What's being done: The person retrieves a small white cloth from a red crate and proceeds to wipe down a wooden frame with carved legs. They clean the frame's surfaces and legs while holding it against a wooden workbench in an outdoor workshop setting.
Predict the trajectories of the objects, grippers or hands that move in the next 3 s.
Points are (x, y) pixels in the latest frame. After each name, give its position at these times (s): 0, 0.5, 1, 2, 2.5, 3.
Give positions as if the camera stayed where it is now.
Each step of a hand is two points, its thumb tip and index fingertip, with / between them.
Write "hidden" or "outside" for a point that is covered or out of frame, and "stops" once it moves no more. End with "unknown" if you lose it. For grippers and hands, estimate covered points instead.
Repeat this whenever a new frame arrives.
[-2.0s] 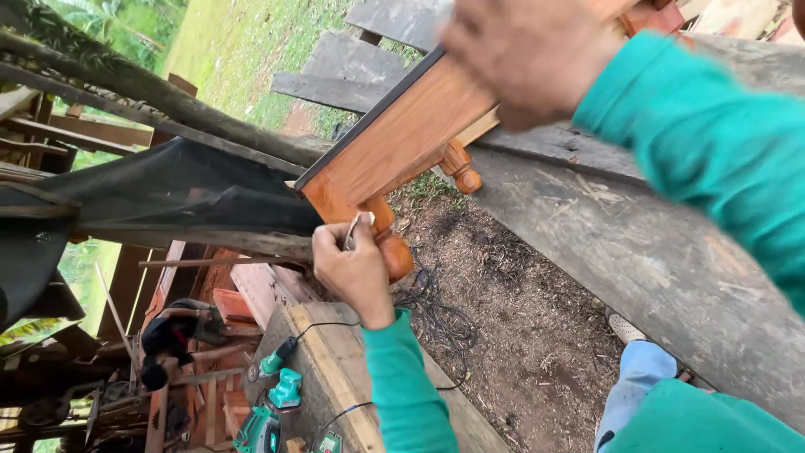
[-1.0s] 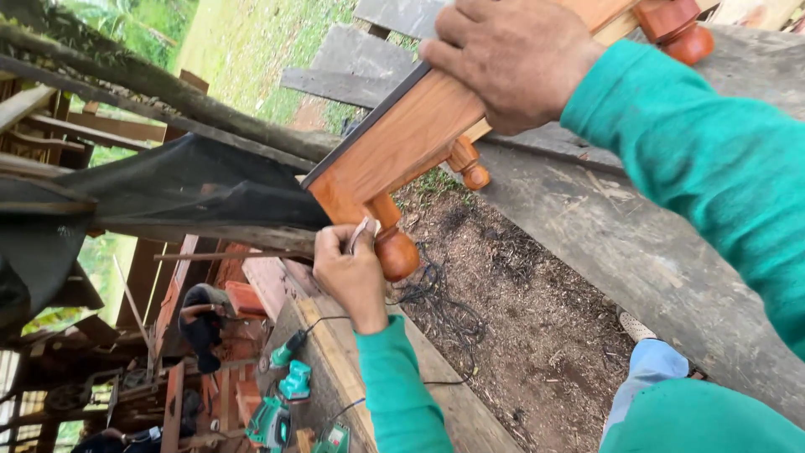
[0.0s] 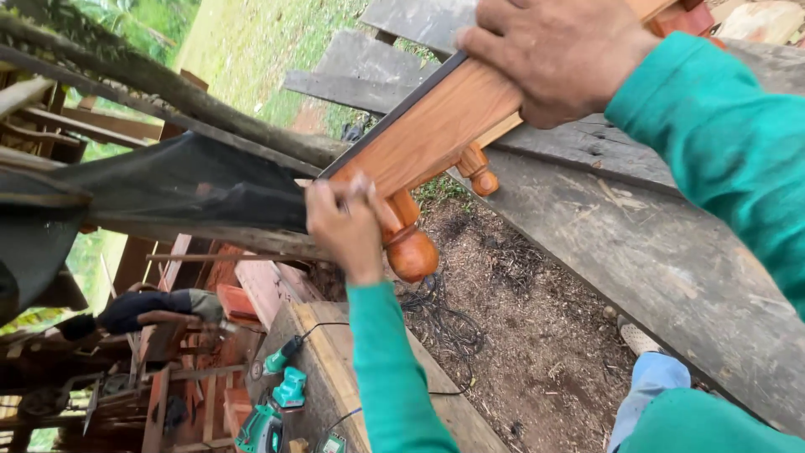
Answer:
wooden frame with carved legs: (465, 107) (471, 110) (464, 96) (472, 80) (466, 95) (471, 82)
small white cloth: (352, 189) (344, 178) (360, 210) (356, 214) (331, 182) (333, 173)
left hand: (361, 182)/(348, 203) (356, 176)/(344, 195) (366, 201)/(353, 218) (357, 204)/(346, 224) (340, 183)/(333, 198) (337, 177)/(338, 194)
right hand: (515, 94)/(466, 46) (520, 97)/(473, 44) (526, 84)/(472, 24) (525, 79)/(469, 24) (521, 75)/(468, 24) (532, 75)/(473, 15)

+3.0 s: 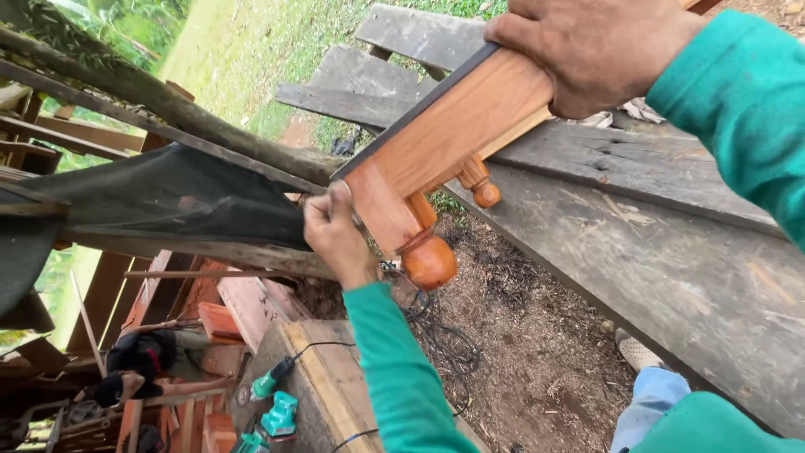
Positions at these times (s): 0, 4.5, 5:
small white cloth: (340, 191) (267, 259) (296, 306)
left hand: (345, 195)/(344, 213) (262, 254)/(266, 258) (290, 304)/(298, 307)

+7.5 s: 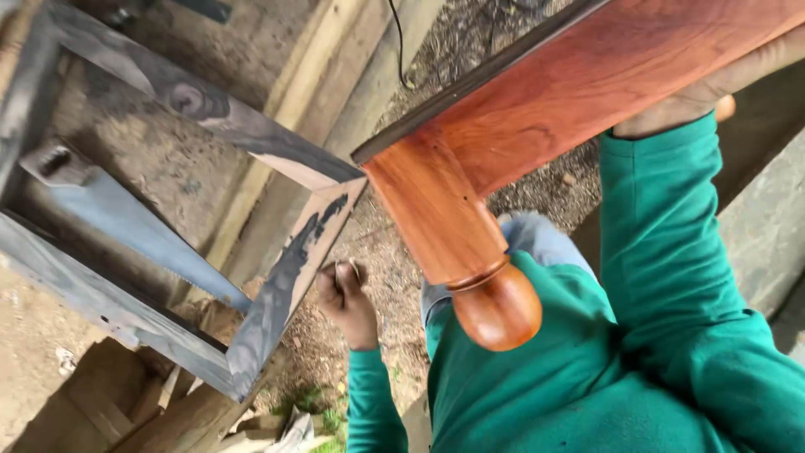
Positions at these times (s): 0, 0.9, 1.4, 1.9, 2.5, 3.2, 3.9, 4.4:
wooden frame with carved legs: (616, 82) (570, 90) (535, 66) (508, 75) (526, 47) (565, 46) (569, 42) (557, 55)
small white cloth: (351, 269) hidden hidden hidden (436, 124) (559, 30) (528, 55) (510, 89)
left hand: (342, 266)/(350, 273) (457, 306)/(468, 314) (421, 282)/(429, 293) (440, 177)/(443, 188) (434, 121)/(431, 117) (560, 25)/(555, 29) (534, 52)/(532, 52) (507, 84)/(503, 87)
right hand: (758, 16)/outside (604, 72)/(566, 77) (569, 51)/(531, 57) (530, 55)/(507, 64) (575, 31)/outside (579, 43)/(618, 5) (580, 45)/(617, 5) (587, 52)/(617, 13)

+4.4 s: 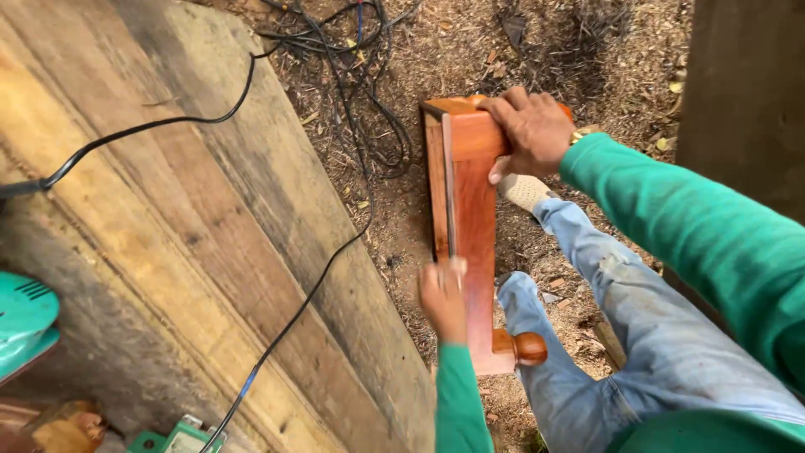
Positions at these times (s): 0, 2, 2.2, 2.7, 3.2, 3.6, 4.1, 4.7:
wooden frame with carved legs: (468, 233) hidden (459, 243) (463, 237) (475, 213) (476, 215) (482, 215) (480, 230)
small white cloth: (457, 268) (443, 373) (442, 368) (453, 290) (445, 135) (450, 214) (448, 135) (462, 207)
left hand: (449, 269)/(448, 271) (441, 380)/(441, 370) (444, 372)/(441, 363) (449, 292)/(449, 286) (443, 154)/(443, 156) (448, 210)/(450, 215) (444, 139)/(444, 145) (464, 203)/(459, 198)

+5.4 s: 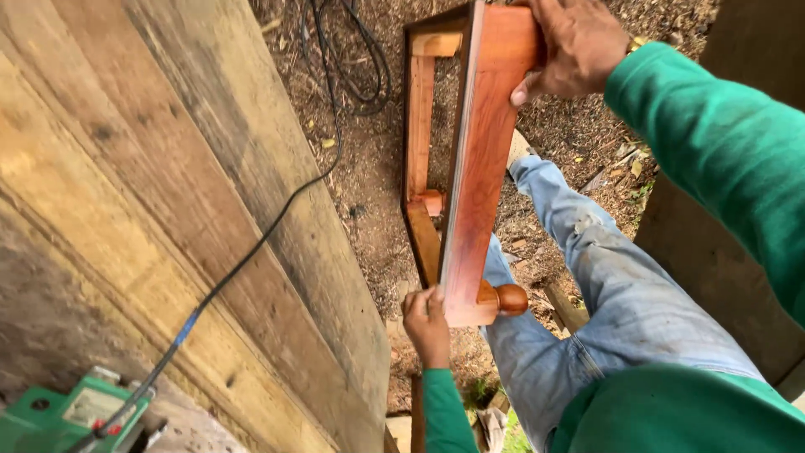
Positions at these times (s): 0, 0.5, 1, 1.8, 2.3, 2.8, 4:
wooden frame with carved legs: (473, 170) (467, 178) (447, 178) (445, 176) (452, 159) (463, 152) (473, 168)
small white cloth: (435, 297) (434, 328) (435, 309) (435, 279) (451, 151) (465, 91) (459, 274)
left hand: (439, 283)/(439, 281) (440, 317)/(435, 306) (463, 338)/(464, 335) (443, 295)/(430, 278) (453, 186)/(441, 153) (455, 131)/(450, 89) (453, 270)/(446, 273)

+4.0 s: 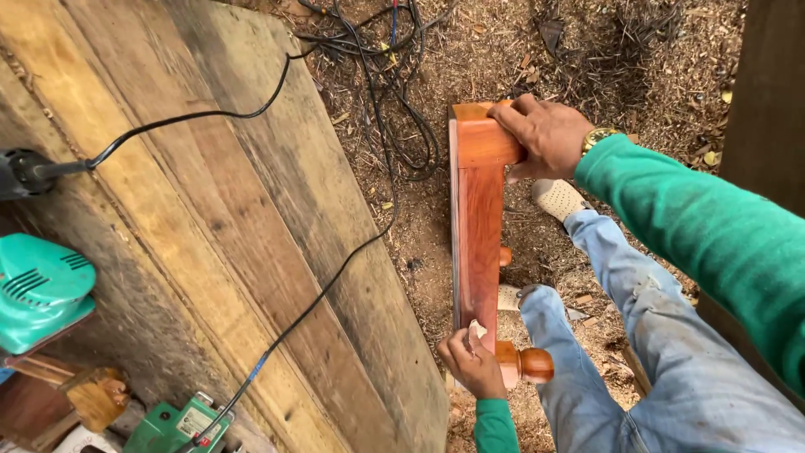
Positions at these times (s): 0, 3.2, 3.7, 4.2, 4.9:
wooden frame with carved legs: (478, 239) hidden (475, 223) (471, 233) (490, 241)
small white cloth: (477, 331) (456, 297) (463, 337) (472, 338) (487, 219)
left hand: (471, 327)/(466, 329) (456, 304)/(455, 312) (462, 334)/(457, 339) (469, 335)/(466, 336) (489, 214)/(482, 215)

